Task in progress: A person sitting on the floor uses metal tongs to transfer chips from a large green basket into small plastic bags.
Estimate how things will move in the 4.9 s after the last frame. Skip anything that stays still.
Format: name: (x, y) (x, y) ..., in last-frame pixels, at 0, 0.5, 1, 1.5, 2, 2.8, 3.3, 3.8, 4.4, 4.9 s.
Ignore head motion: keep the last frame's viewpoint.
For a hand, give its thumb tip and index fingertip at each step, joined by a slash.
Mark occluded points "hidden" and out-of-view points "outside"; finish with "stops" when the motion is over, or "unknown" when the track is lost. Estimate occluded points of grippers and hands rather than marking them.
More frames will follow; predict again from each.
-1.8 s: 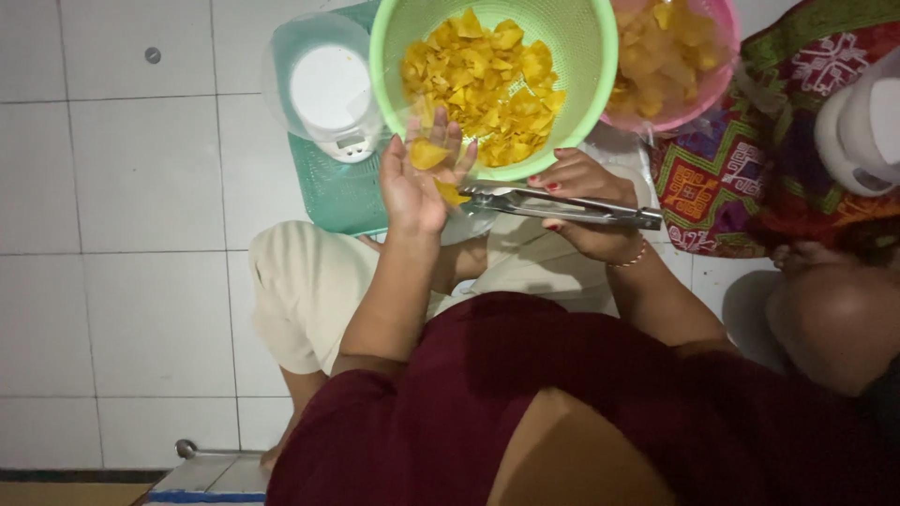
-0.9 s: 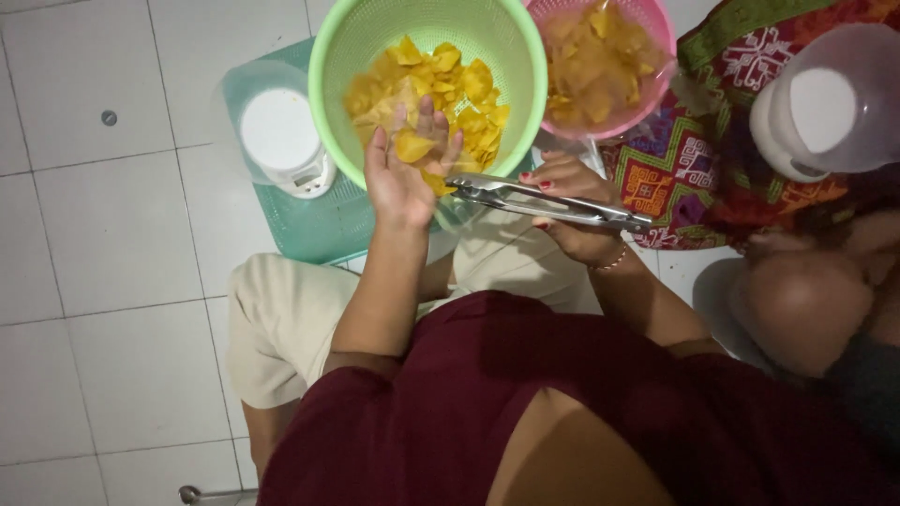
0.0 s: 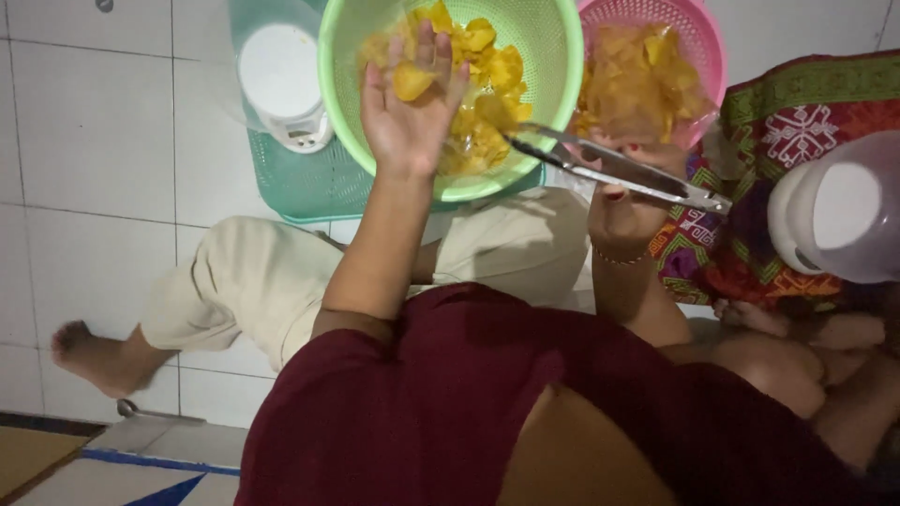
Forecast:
metal tongs: (616, 167) (524, 174) (453, 142) (466, 135) (460, 141) (575, 197) (385, 71) (415, 95) (444, 90) (603, 87)
small clear plastic bag of chips: (422, 91) (416, 91) (389, 101) (405, 94) (396, 93) (407, 106) (250, 156) (257, 154) (271, 152) (221, 137)
left hand: (372, 63)/(394, 38) (365, 67)/(393, 35) (353, 81)/(362, 62) (378, 80)/(392, 59) (370, 78)/(394, 55) (368, 69)/(408, 45) (212, 133)/(227, 101) (223, 128)/(240, 99) (230, 127)/(254, 107) (188, 135)/(201, 112)
right hand: (606, 183)/(632, 153) (500, 177)/(509, 164) (434, 160)/(442, 134) (450, 152)/(460, 126) (446, 160)/(453, 138) (537, 214)/(574, 149) (402, 63)/(418, 44) (405, 110)/(405, 80) (431, 100)/(437, 78) (617, 106)/(592, 87)

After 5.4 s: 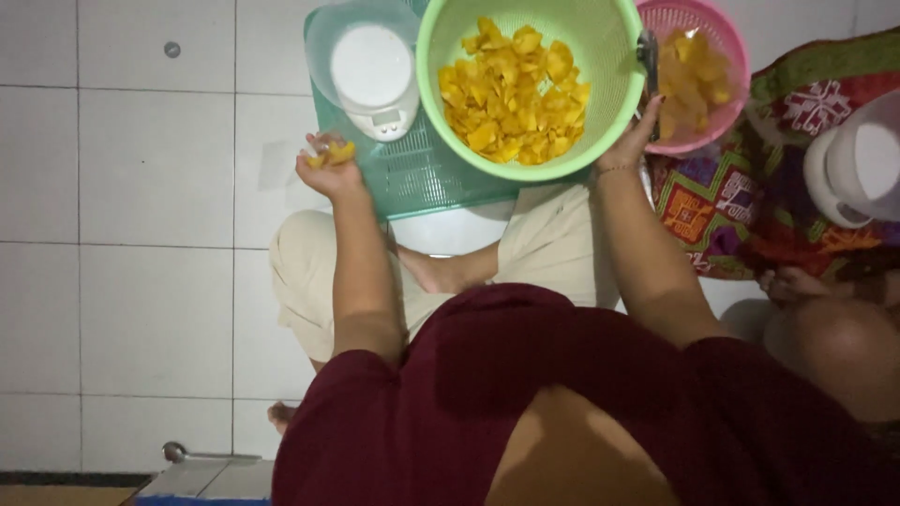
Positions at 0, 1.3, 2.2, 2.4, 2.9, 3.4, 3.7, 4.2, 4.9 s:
metal tongs: (650, 70) (725, 95) (533, 107) (526, 112) (577, 103) (607, 178) (561, 185) (588, 201) (552, 171)
small clear plastic bag of chips: (326, 152) (297, 144) (403, 114) (398, 113) (408, 119) (455, 126) (453, 121) (450, 121) (466, 115)
left hand: (301, 154)/(307, 138) (269, 145)/(273, 110) (362, 89)/(383, 53) (360, 90)/(376, 59) (372, 93)/(387, 70) (417, 93)/(453, 68) (423, 97)/(454, 72) (410, 94)/(445, 66) (451, 99)/(469, 76)
right hand: (666, 103)/(634, 85) (759, 135)/(724, 128) (512, 134)/(528, 72) (504, 142)/(509, 88) (550, 115)/(567, 90) (570, 187)/(597, 165) (531, 185)/(546, 175) (554, 200)/(564, 193) (518, 167)/(531, 160)

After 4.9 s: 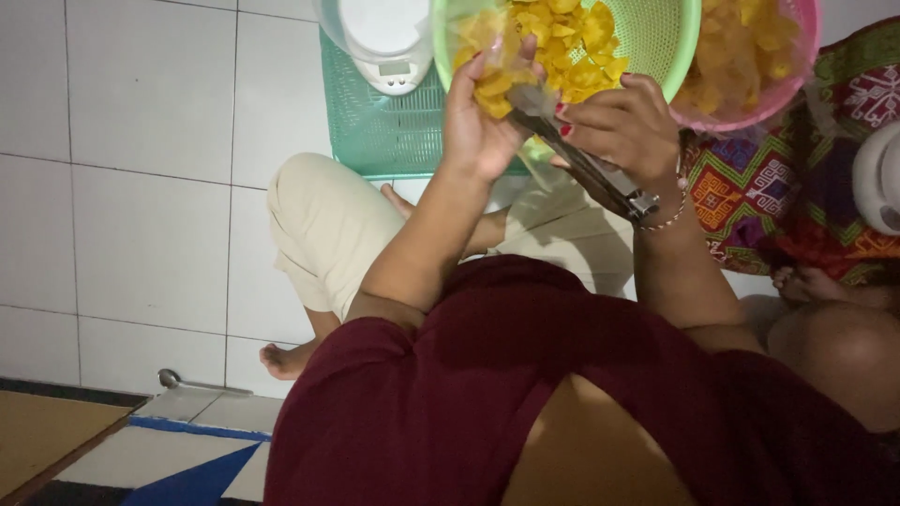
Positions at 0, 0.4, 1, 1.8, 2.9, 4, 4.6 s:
metal tongs: (582, 155) (613, 162) (631, 69) (594, 49) (637, 60) (697, 66) (635, 123)
small clear plastic bag of chips: (492, 79) (478, 76) (400, 64) (397, 72) (431, 72) (448, 76) (473, 83)
left hand: (478, 59)/(500, 34) (450, 52)/(469, 24) (364, 44)/(375, 14) (362, 49)/(381, 18) (400, 51)/(417, 23) (411, 53)/(426, 30) (435, 55)/(456, 33)
right hand: (545, 145)/(560, 139) (578, 166)/(607, 150) (574, 99)/(618, 41) (565, 67)/(580, 36) (602, 75)/(636, 42) (675, 82)/(703, 44) (612, 146)/(642, 104)

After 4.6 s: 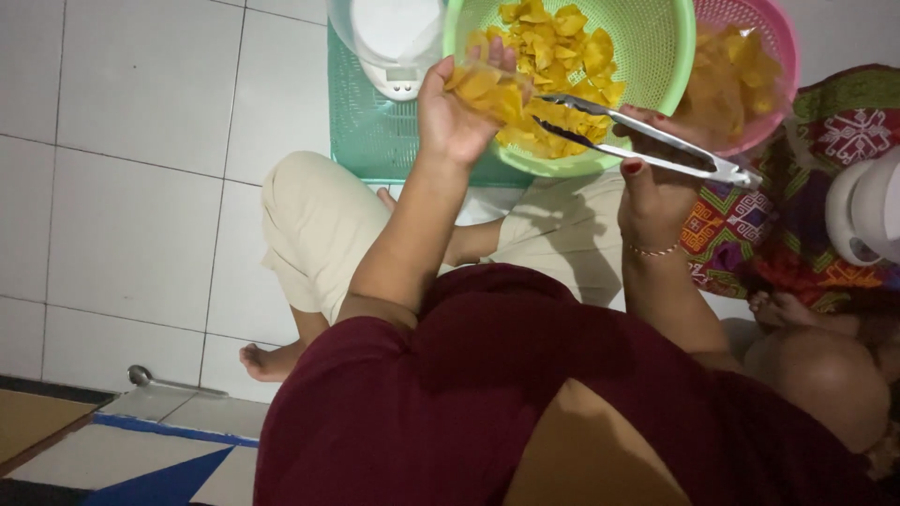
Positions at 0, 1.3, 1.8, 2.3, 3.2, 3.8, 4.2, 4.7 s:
metal tongs: (647, 141) (604, 95) (700, 99) (631, 135) (623, 183) (630, 176) (662, 152) (715, 116)
small clear plastic bag of chips: (487, 93) (457, 85) (475, 90) (495, 91) (479, 77) (504, 81) (517, 87) (465, 77)
left hand: (452, 62)/(474, 43) (426, 63)/(443, 44) (451, 68)/(467, 54) (465, 69)/(489, 47) (456, 60)/(484, 35) (485, 70)/(511, 53) (488, 76)/(507, 64) (438, 60)/(453, 39)
right hand: (624, 161)/(654, 123) (583, 110)/(597, 89) (695, 114)/(710, 85) (629, 158)/(646, 121) (589, 193)/(624, 169) (603, 168)/(632, 157) (628, 146)/(658, 136) (666, 126)/(745, 91)

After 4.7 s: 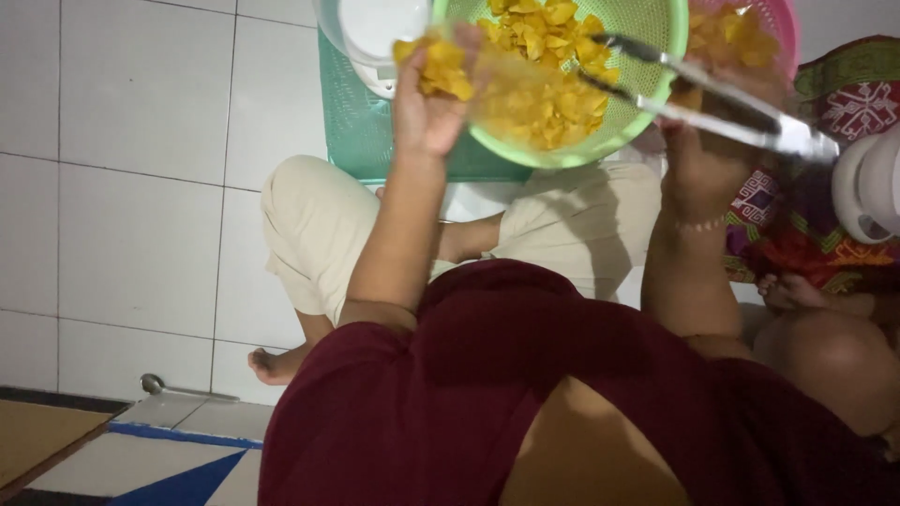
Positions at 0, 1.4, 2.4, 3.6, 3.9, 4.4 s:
metal tongs: (703, 98) (582, 64) (626, 125) (606, 85) (740, 74) (654, 119)
small clear plastic bag of chips: (453, 72) (396, 67) (464, 79) (435, 76) (436, 78) (463, 84)
left hand: (423, 57)/(439, 34) (359, 58)/(372, 25) (428, 69)/(439, 50) (381, 70)/(392, 43) (391, 72)/(401, 47) (417, 72)/(441, 45)
right hand: (655, 112)/(732, 71) (559, 78)/(574, 56) (581, 137)/(624, 97) (573, 96)/(594, 74) (717, 89)/(757, 54) (626, 158)/(676, 91)

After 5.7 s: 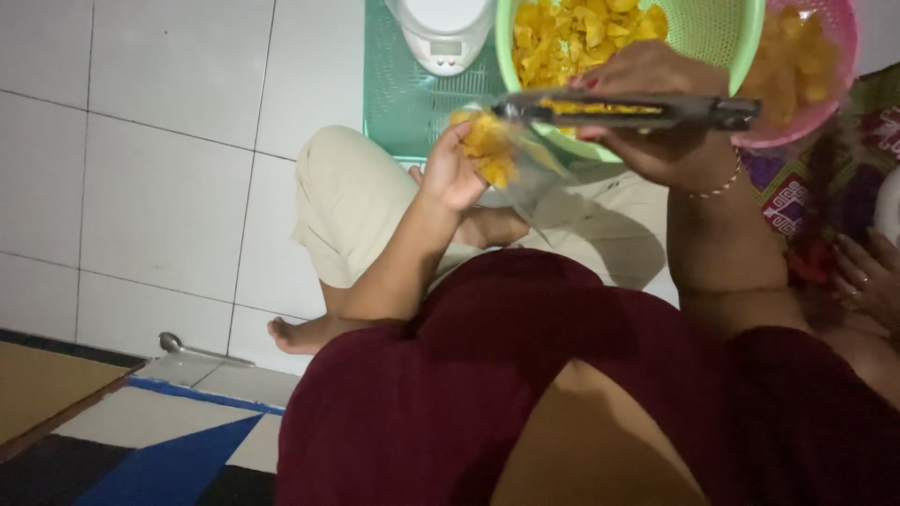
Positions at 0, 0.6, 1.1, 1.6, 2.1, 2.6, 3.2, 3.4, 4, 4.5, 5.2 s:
metal tongs: (626, 111) (593, 165) (608, 86) (530, 41) (507, 87) (612, 18) (785, 89) (838, 110) outside (732, 214) (708, 214)
small clear plastic bag of chips: (492, 149) (477, 137) (487, 99) (448, 11) (447, 8) outside hidden hidden hidden hidden hidden
left hand: (468, 125)/(499, 109) (449, 106)/(478, 98) (451, 145)/(489, 143) (492, 169)/(503, 171) (491, 171)/(502, 171) (488, 173)/(498, 174) (539, 192)/(551, 195) (585, 206)/(598, 215) (618, 210)/(626, 218) (645, 217)/(654, 226) (650, 227)/(658, 236)
right hand: (578, 128)/(596, 103) (564, 194)/(568, 143) (567, 101)/(592, 70) (495, 49)/(511, 29) (484, 125)/(500, 57) (571, 11)/outside outside unknown

